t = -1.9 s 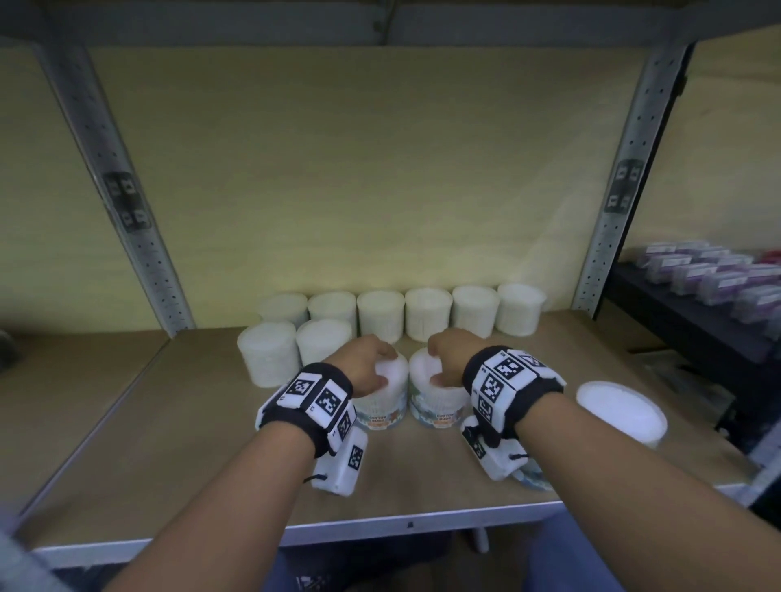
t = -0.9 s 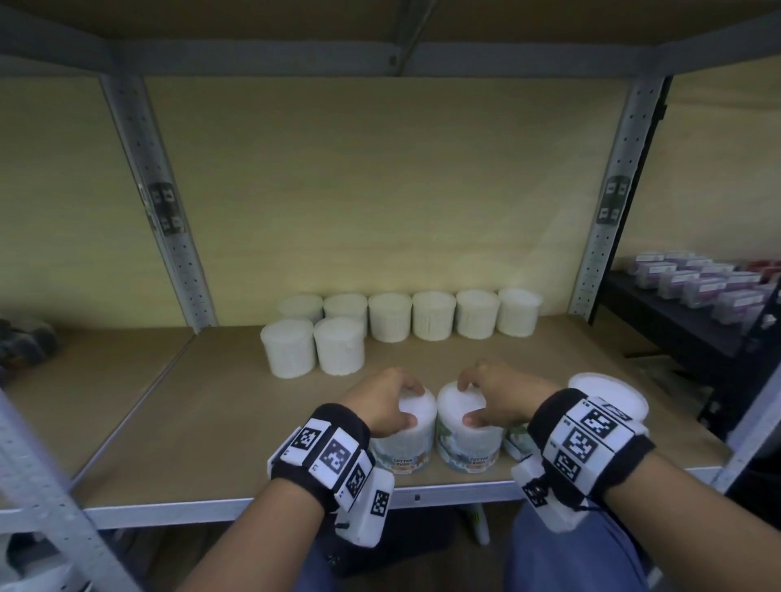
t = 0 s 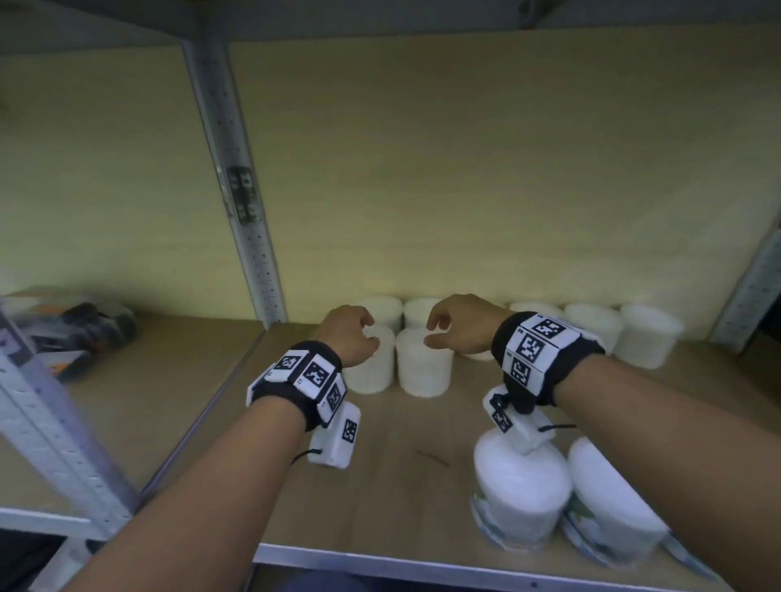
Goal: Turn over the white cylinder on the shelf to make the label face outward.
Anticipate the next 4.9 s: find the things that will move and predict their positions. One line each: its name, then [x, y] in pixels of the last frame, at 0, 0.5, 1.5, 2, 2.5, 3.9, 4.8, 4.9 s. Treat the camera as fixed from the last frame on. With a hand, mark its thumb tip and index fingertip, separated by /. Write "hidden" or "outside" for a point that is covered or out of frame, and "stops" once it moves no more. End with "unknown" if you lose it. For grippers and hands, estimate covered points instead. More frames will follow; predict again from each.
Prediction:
left hand: [379, 336]/[370, 321] [382, 339]/[367, 320] [381, 345]/[367, 321] [381, 344]/[367, 323] [379, 345]/[368, 323] [380, 346]/[367, 326] [370, 349]/[375, 323] [361, 348]/[380, 325]
right hand: [423, 340]/[429, 328] [407, 347]/[421, 327] [421, 345]/[406, 325] [414, 345]/[421, 319] [431, 342]/[407, 324] [405, 354]/[413, 325] [416, 356]/[406, 328] [418, 357]/[406, 327]

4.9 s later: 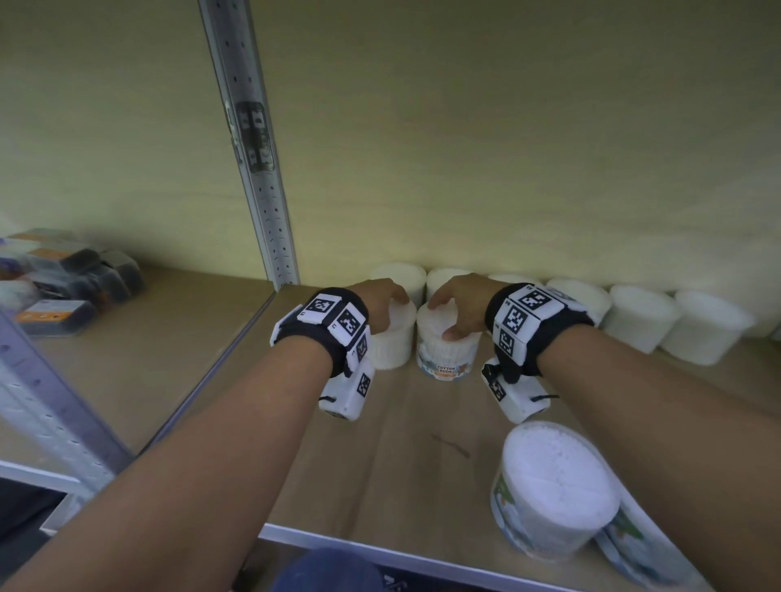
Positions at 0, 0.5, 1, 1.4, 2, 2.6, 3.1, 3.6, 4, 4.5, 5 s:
white cylindrical tub with label: [392, 337] [392, 335] [392, 335] [392, 336] [391, 333] [392, 335] [390, 336] [380, 349] [349, 379] [333, 447] [354, 485]
white cylindrical tub with label: [447, 343] [447, 342] [449, 342] [449, 341] [448, 342] [448, 342] [447, 342] [440, 357] [415, 385] [419, 460] [447, 503]
left hand: [379, 319]/[402, 295] [405, 312]/[385, 287] [385, 320]/[401, 293] [406, 316]/[385, 294] [392, 308]/[403, 289] [388, 316]/[400, 293] [399, 319]/[390, 298] [395, 327]/[386, 303] [364, 363]/[356, 335] [350, 425]/[352, 389] [376, 460]/[372, 417]
right hand: [443, 334]/[431, 300] [444, 333]/[432, 299] [442, 333]/[432, 298] [442, 334]/[432, 298] [439, 335]/[431, 299] [440, 333]/[432, 299] [440, 333]/[432, 298] [437, 349]/[428, 309] [414, 393]/[406, 350] [409, 453]/[397, 388] [440, 496]/[420, 423]

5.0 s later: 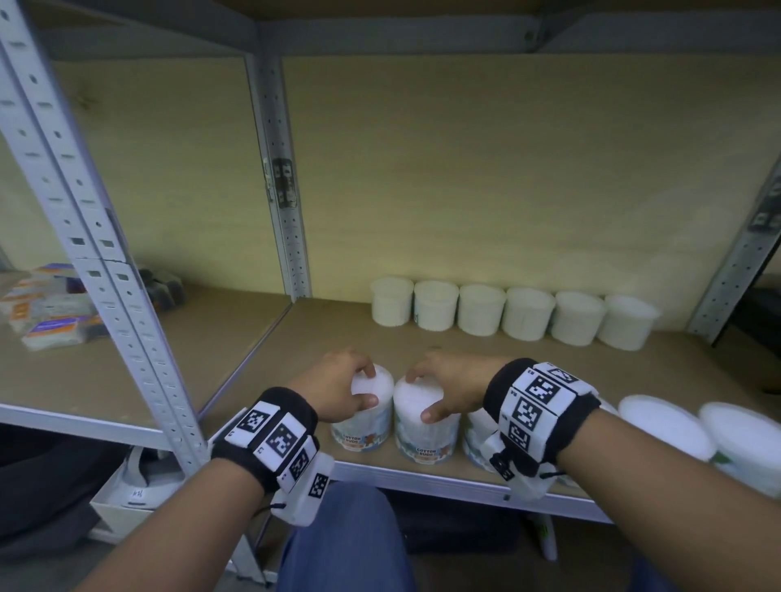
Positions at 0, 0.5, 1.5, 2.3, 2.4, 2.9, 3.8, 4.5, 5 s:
left hand: [378, 397]/[374, 373] [392, 361]/[408, 342] [588, 290]/[583, 278] [600, 308]/[582, 295] stops
right hand: [421, 416]/[408, 376] [465, 359]/[461, 355] [655, 298]/[658, 297] [615, 302]/[625, 287] [616, 304]/[624, 288] [626, 310]/[621, 294] [629, 312]/[625, 296] [621, 306]/[627, 296] [625, 300]/[635, 290]

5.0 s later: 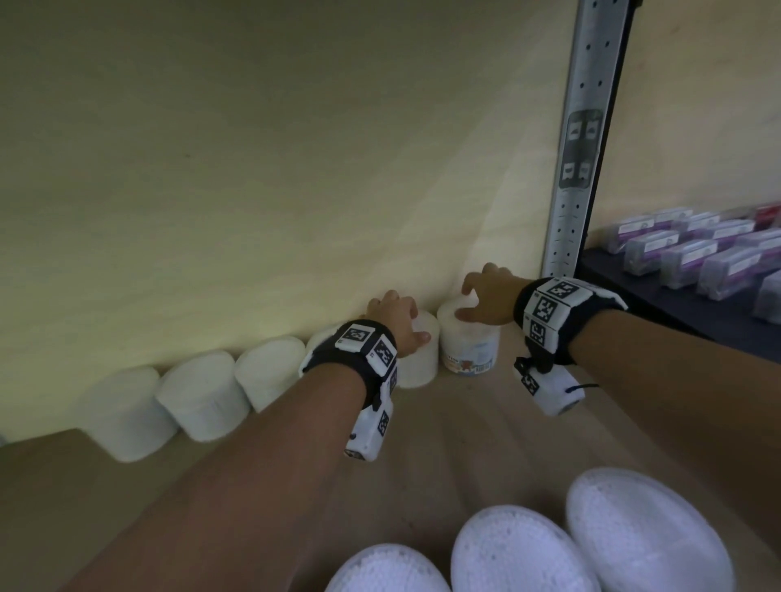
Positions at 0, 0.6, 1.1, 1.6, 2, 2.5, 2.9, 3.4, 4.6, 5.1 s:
white cylindrical tub with label: [417, 355] [418, 355] [418, 355] [417, 354] [414, 354] [417, 354] [413, 351] [414, 354] [414, 355] [430, 384]
white cylindrical tub with label: [469, 339] [470, 341] [468, 341] [469, 341] [470, 341] [471, 342] [471, 342] [471, 343] [471, 344] [492, 370]
left hand: [427, 334]/[412, 315] [428, 333]/[412, 314] [429, 333]/[413, 313] [427, 334]/[413, 314] [395, 331]/[429, 322] [429, 327]/[405, 310] [408, 323]/[418, 303] [425, 331]/[409, 311] [425, 330]/[410, 310] [445, 358]/[427, 340]
right hand: [455, 313]/[466, 291] [470, 315]/[455, 298] [461, 327]/[454, 301] [462, 324]/[454, 298] [463, 324]/[454, 299] [462, 327]/[454, 301] [461, 325]/[454, 299] [462, 324]/[454, 298] [458, 333]/[453, 301] [481, 348]/[470, 317]

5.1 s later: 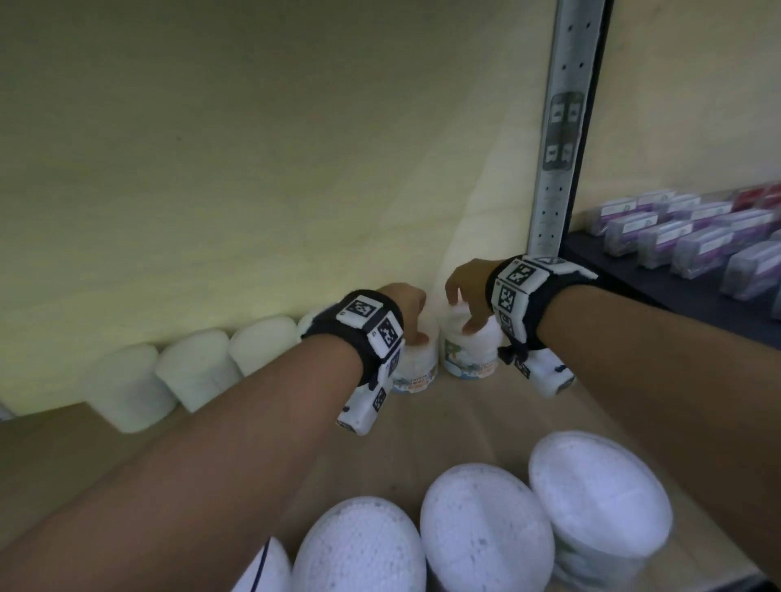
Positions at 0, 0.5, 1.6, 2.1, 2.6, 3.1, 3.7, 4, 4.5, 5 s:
white cylindrical tub with label: [415, 359] [439, 419] [426, 446] stops
white cylindrical tub with label: [471, 344] [509, 403] [489, 447] stops
white cylindrical tub with label: [264, 343] [264, 343] [264, 343] [264, 343] [272, 363] stops
white cylindrical tub with label: [307, 323] [307, 323] [307, 323] [307, 323] [304, 350] stops
left hand: [428, 334]/[412, 318] [455, 394]/[437, 369] [328, 361]/[328, 329] [264, 337]/[258, 313] [281, 341]/[272, 320] stops
right hand: [463, 325]/[455, 297] [494, 393]/[491, 343] [423, 348]/[422, 330] [330, 325]/[339, 307] [313, 329]/[326, 302] [326, 333]/[322, 310] [304, 334]/[334, 311] [323, 336]/[321, 308] [304, 331]/[326, 299] [329, 327]/[310, 307]

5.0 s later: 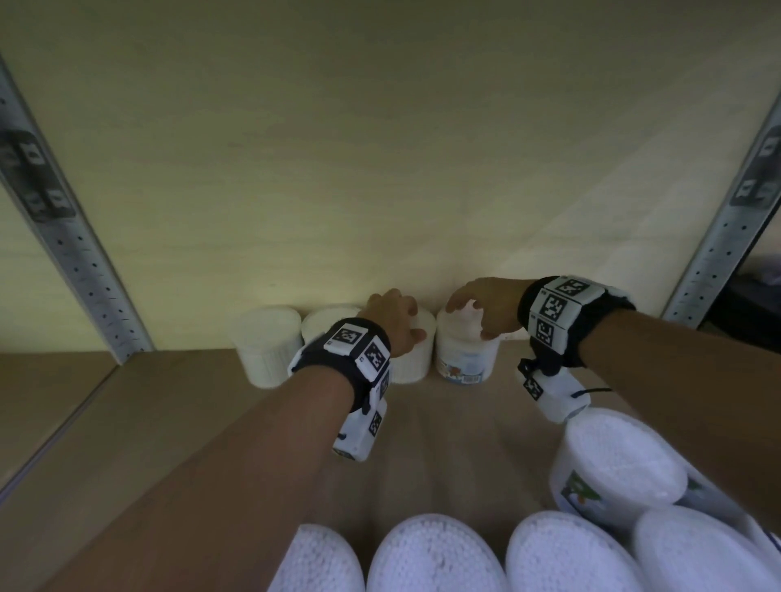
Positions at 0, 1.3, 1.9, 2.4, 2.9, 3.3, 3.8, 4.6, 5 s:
left hand: [423, 332]/[412, 310] [423, 331]/[412, 311] [423, 331]/[413, 310] [395, 327]/[426, 316] [420, 328]/[402, 308] [395, 330]/[418, 307] [423, 326]/[404, 305] [420, 328]/[400, 306] [417, 329]/[407, 304]
right hand: [477, 326]/[451, 302] [453, 327]/[467, 299] [462, 333]/[461, 298] [464, 330]/[468, 305] [458, 331]/[468, 304] [459, 347]/[465, 315] [452, 353]/[457, 318] [465, 332]/[465, 306] [466, 334]/[464, 308]

